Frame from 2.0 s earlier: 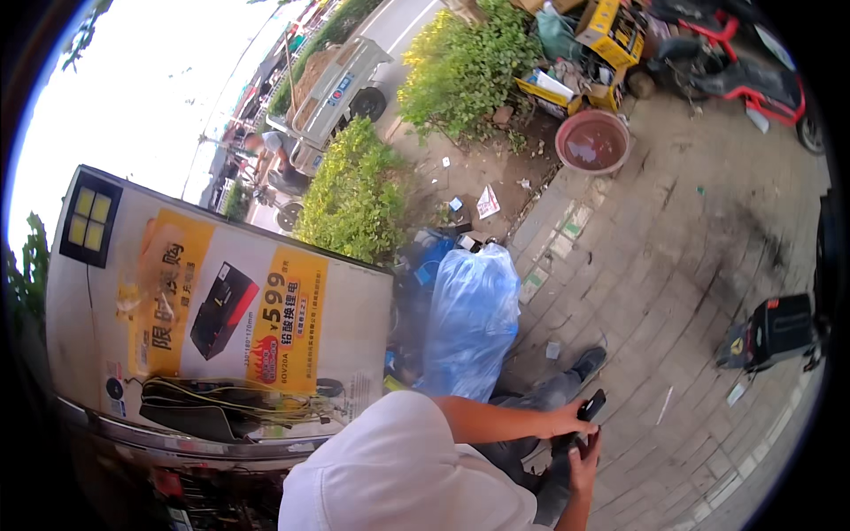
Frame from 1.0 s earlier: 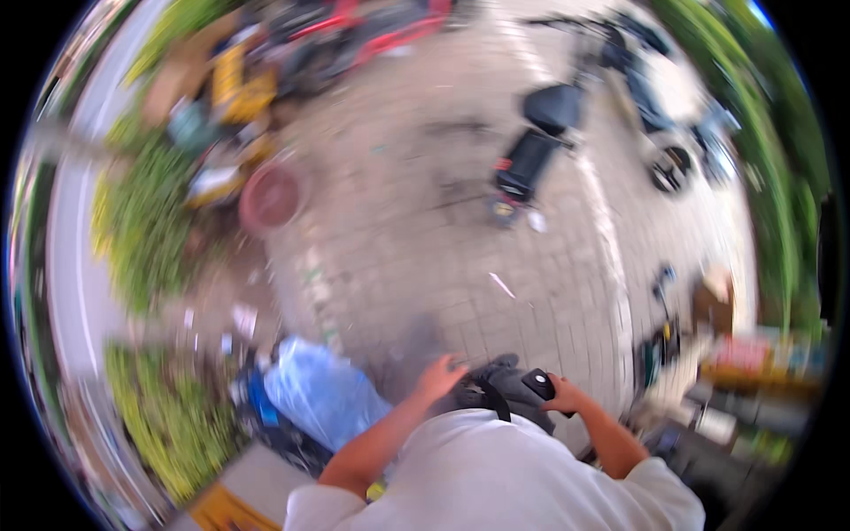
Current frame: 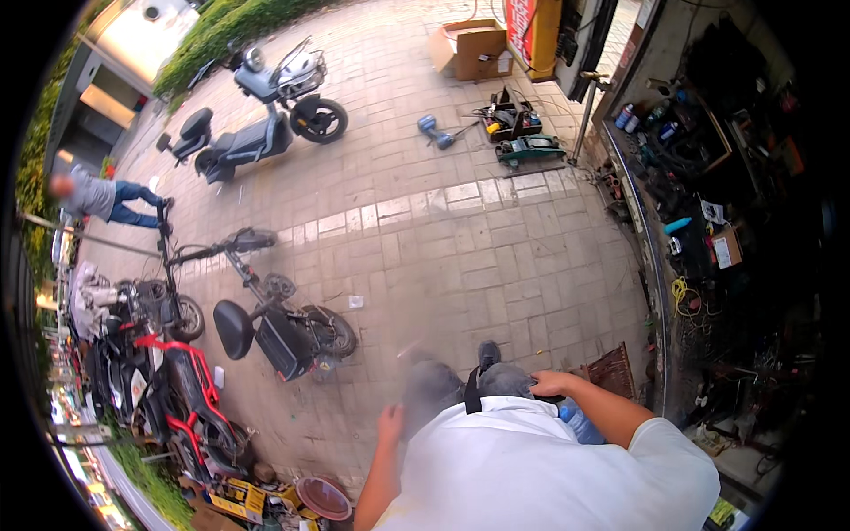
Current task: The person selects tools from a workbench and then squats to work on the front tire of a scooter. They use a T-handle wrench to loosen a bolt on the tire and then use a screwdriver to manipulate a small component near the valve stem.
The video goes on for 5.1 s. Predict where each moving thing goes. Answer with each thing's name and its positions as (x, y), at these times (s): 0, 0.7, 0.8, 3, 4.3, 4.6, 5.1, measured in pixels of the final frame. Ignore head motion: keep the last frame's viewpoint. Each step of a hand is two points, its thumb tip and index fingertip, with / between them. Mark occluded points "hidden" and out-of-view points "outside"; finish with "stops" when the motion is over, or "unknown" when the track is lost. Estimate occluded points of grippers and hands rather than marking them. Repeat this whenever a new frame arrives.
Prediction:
tire inflator gauge with black hose: hidden hidden hidden hidden (496, 100) (502, 111) (424, 73)
left hand: (400, 405)/(398, 407) (361, 269)/(363, 278) (359, 257)/(362, 265) (385, 97)/(386, 107) (406, 103)/(412, 100) stops
right hand: (527, 393)/(528, 382) (527, 271)/(521, 264) (531, 261)/(527, 260) outside (466, 102)/(470, 102) (500, 118)/(506, 120) (430, 76)/(432, 77)

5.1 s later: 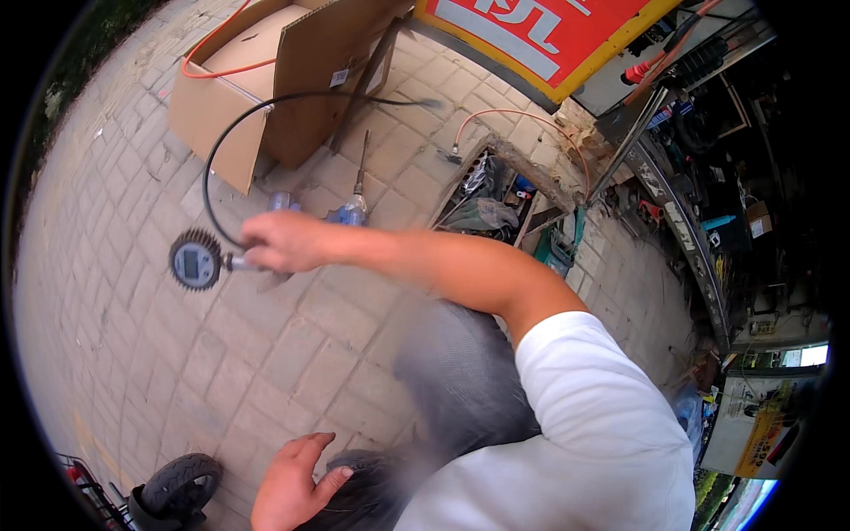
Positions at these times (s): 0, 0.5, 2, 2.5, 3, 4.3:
tire inflator gauge with black hose: (219, 260) (262, 267) stops
wooden toolbox with handle: (494, 202) (494, 202) (392, 222) stops
pair of gray-green work gloves: (481, 215) (481, 215) (481, 215) (481, 215) (365, 228) (471, 241)
black metal scissors: hidden hidden (377, 303) (377, 303) (377, 303) (383, 358)
bunch of long metal tire levers: hidden hidden (380, 299) (380, 299) (380, 299) (415, 290)
left hand: (345, 474)/(332, 437) (334, 481)/(323, 445) (314, 468)/(303, 446) (368, 430)/(361, 416) (374, 450)/(368, 439) (413, 361)/(399, 349)
right hand: (251, 263)/(253, 252) (368, 256)/(368, 246) (408, 191)/(410, 173) (416, 201)/(421, 173) (363, 211)/(379, 175) (424, 329)/(413, 324)

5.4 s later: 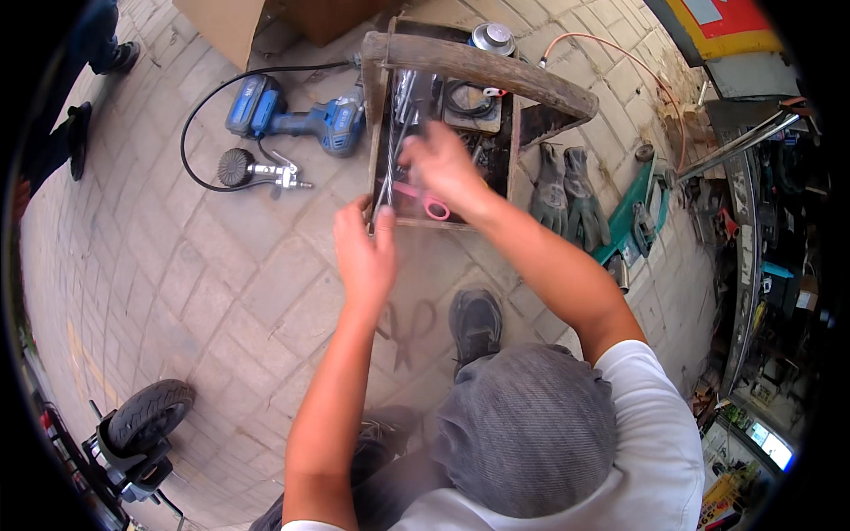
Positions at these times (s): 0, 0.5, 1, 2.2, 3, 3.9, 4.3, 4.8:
small blue can with silver top: (491, 41) (491, 41) (462, 117) (298, 235) stops
bunch of long metal tire levers: (389, 170) (385, 150) (387, 156) (400, 146) (399, 165) (389, 184) stops
coiled black wire with red clip: (471, 98) hidden hidden (428, 103) hidden hidden hidden hidden
worn yellowish tin lid: (473, 109) (473, 109) (473, 109) (473, 109) (473, 109) (475, 88) (475, 90) (459, 95)
left hand: (381, 210)/(365, 197) (381, 220)/(367, 194) (393, 218)/(361, 174) (391, 170)/(376, 121) (396, 170)/(377, 126) (377, 239)/(354, 219) (385, 241)/(362, 221) (385, 240)/(362, 221)
right hand: (406, 143)/(415, 144) (426, 94)/(450, 73) (442, 145)/(473, 98) (434, 61)/(428, 61) (412, 154)/(421, 161) (474, 111)/(470, 72) (484, 100)/(475, 71) (475, 108)/(450, 83)

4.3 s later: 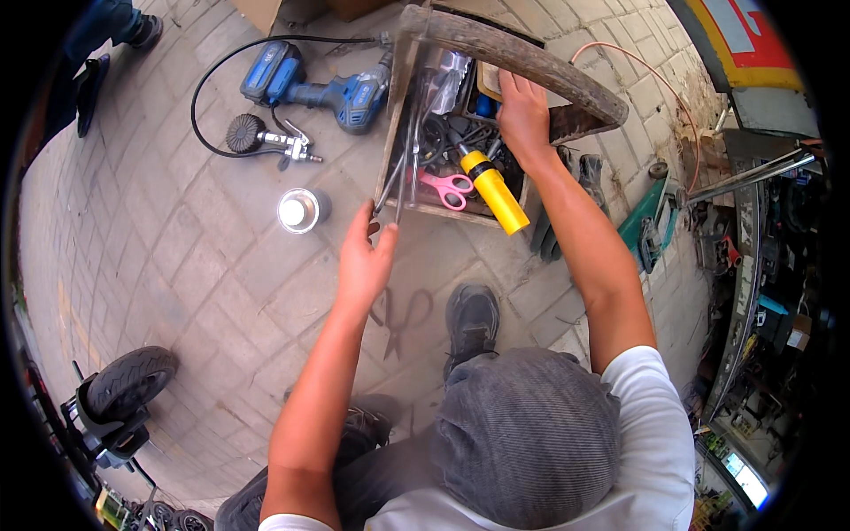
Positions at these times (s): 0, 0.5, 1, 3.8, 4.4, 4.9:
worn yellowish tin lid: (502, 84) (487, 86) (427, 76) (409, 80) stops
blue-handled screwdriver: hidden hidden (487, 94) (317, 278) (334, 283) (334, 283)
left hand: (393, 224)/(370, 202) (393, 224)/(371, 202) (391, 222)/(371, 202) (327, 407)/(329, 388) (191, 402)/(201, 414) (133, 416)/(137, 421)
right hand: (509, 95)/(503, 65) (500, 102)/(478, 73) (398, 103)/(442, 54) (334, 296)/(331, 276) (296, 353)/(296, 339) (261, 350)/(262, 337)

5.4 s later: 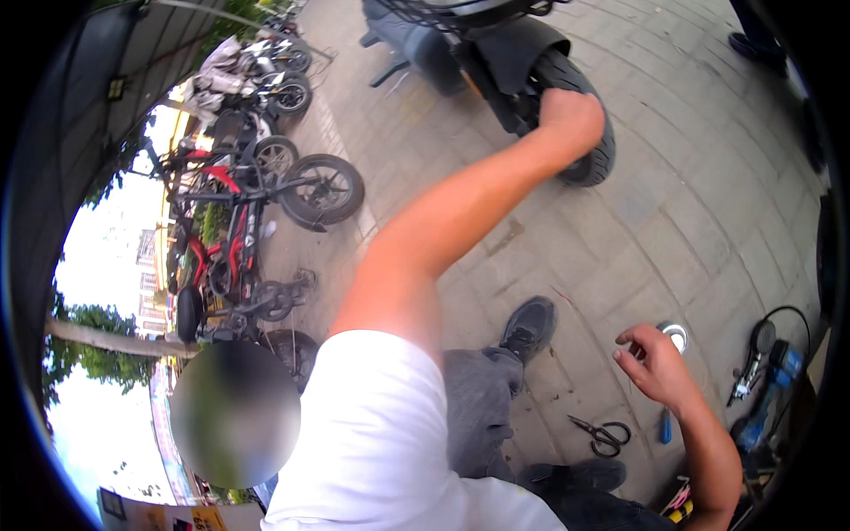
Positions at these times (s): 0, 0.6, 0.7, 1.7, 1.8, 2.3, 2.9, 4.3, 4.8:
left hand: (591, 121)/(586, 116) (580, 132)/(580, 115) (571, 163)/(574, 143) outside (460, 527)/(508, 503) unknown
right hand: (624, 359)/(627, 346) (622, 395)/(631, 377) (623, 417)/(634, 399) outside outside outside outside unknown

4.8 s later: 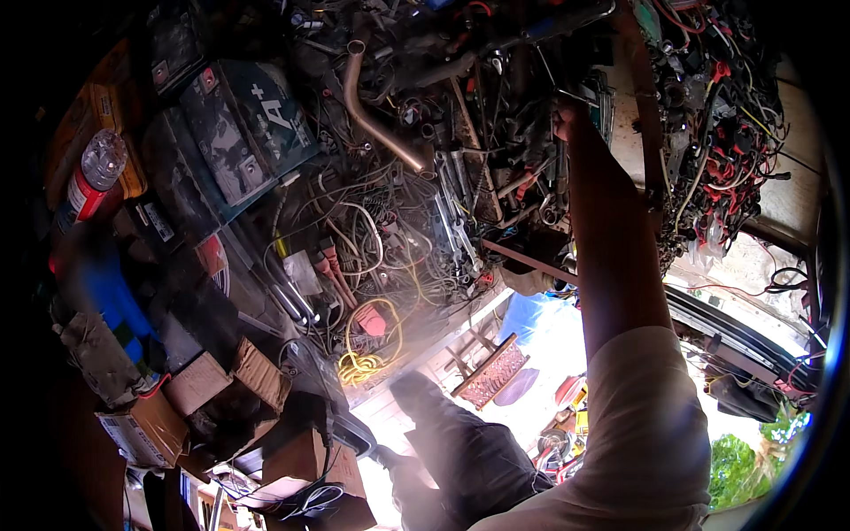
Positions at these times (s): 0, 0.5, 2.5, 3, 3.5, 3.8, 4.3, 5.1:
metal T-handle socket wrench: (555, 90) (546, 56) (563, 100) (561, 215) outside outside outside outside
right hand: (551, 93)/(551, 95) (563, 32)/(558, 25) (571, 82)/(570, 82) (554, 222)/(543, 214) outside outside outside outside

